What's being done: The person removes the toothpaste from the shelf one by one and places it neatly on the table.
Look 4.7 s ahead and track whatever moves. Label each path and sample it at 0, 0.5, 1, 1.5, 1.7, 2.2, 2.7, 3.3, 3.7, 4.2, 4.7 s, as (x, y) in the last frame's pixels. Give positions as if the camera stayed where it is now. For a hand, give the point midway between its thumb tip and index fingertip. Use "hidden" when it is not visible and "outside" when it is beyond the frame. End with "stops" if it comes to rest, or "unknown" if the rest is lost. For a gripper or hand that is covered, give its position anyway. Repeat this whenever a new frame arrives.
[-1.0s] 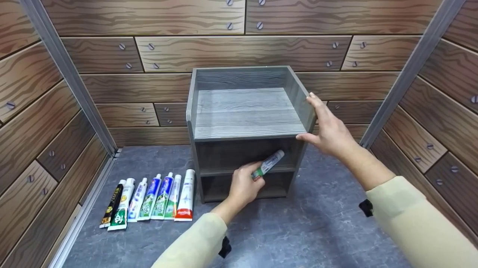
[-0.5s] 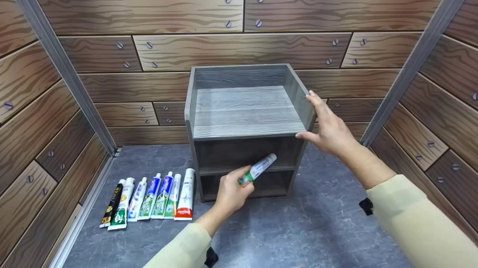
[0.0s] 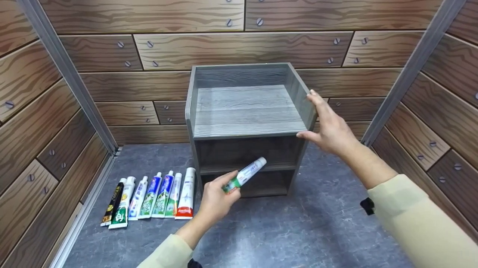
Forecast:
white and green toothpaste tube: (245, 174) (223, 185) (205, 197) (186, 208) (175, 210) (137, 199) (105, 190) (104, 194) (104, 198) stops
left hand: (244, 183) (224, 192) (206, 204) (187, 215) (177, 217) (141, 206) (111, 197) (109, 201) (110, 206) stops

